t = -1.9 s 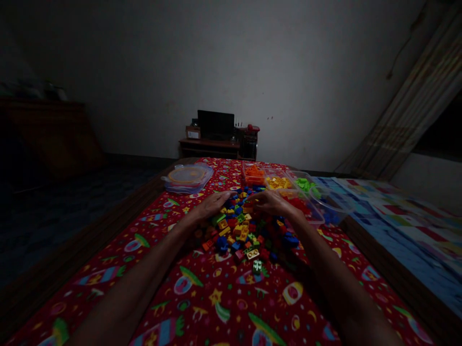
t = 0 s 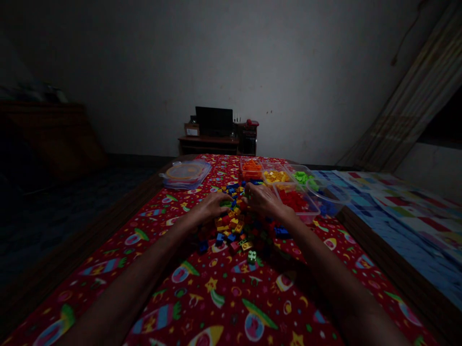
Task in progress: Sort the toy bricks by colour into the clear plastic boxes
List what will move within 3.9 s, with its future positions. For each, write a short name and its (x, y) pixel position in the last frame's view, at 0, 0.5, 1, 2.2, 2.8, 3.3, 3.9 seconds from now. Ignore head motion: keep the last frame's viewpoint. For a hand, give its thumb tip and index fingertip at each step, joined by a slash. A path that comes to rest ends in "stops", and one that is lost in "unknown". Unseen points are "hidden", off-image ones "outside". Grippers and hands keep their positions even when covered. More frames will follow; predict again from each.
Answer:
left hand: (229, 208)/(233, 203) (216, 200)/(224, 198) (206, 217)/(212, 215) (232, 209)/(235, 196) (232, 208)/(237, 200) (235, 205)/(238, 202) (224, 197)/(224, 197)
right hand: (244, 200)/(245, 196) (244, 203)/(244, 205) (239, 212)/(237, 213) (242, 207)/(233, 200) (242, 194)/(249, 203) (286, 168)/(289, 174) (259, 180)/(257, 183)

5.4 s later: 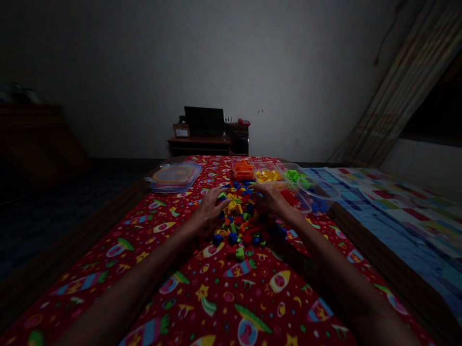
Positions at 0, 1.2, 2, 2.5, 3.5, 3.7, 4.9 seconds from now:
pile of mixed-colour toy bricks: (240, 217) (243, 208) (234, 218) (234, 217) (234, 217) (234, 217) (232, 207)
left hand: (229, 200)/(229, 191) (241, 216)/(243, 205) (222, 201)/(224, 198) (220, 201)/(223, 201) (219, 202)/(223, 201) (220, 202)/(223, 201) (251, 234)/(259, 224)
right hand: (255, 195)/(249, 193) (279, 240)/(270, 234) (243, 194)/(240, 193) (250, 209)/(249, 207) (249, 208)/(250, 206) (248, 211)/(248, 207) (286, 173)/(285, 174)

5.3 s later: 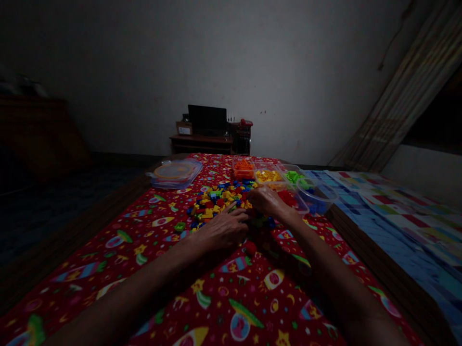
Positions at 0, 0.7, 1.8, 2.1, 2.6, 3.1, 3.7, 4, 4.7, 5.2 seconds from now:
pile of mixed-colour toy bricks: (228, 206) (226, 213) (226, 213) (226, 213) (226, 211) (223, 218) stops
handful of yellow toy bricks: hidden hidden (227, 197) (227, 197) (227, 197) (229, 200) (230, 196) (268, 171) hidden hidden
left hand: (245, 236)/(245, 237) (217, 214)/(218, 210) (208, 210)/(211, 211) (217, 202)/(219, 201) (224, 209)/(229, 206) (229, 203)/(229, 198) (223, 198)/(221, 194) (222, 201)/(222, 196) (226, 199)/(223, 188) (230, 193)/(223, 187)

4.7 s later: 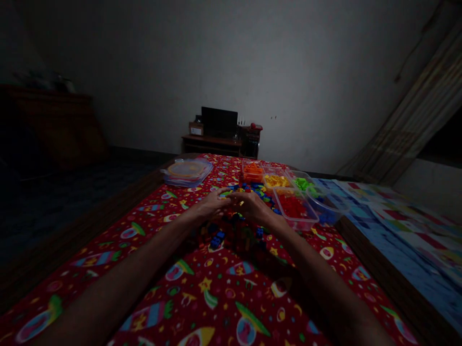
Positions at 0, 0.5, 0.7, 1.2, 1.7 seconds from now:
left hand: (238, 200)/(233, 190) (241, 195)/(234, 188) (225, 182)/(227, 185) (216, 198)/(220, 195) (221, 201)/(226, 195)
right hand: (233, 208)/(225, 202) (235, 205)/(232, 206) (255, 184)/(261, 190) (253, 178)/(252, 176) (246, 206)/(237, 205)

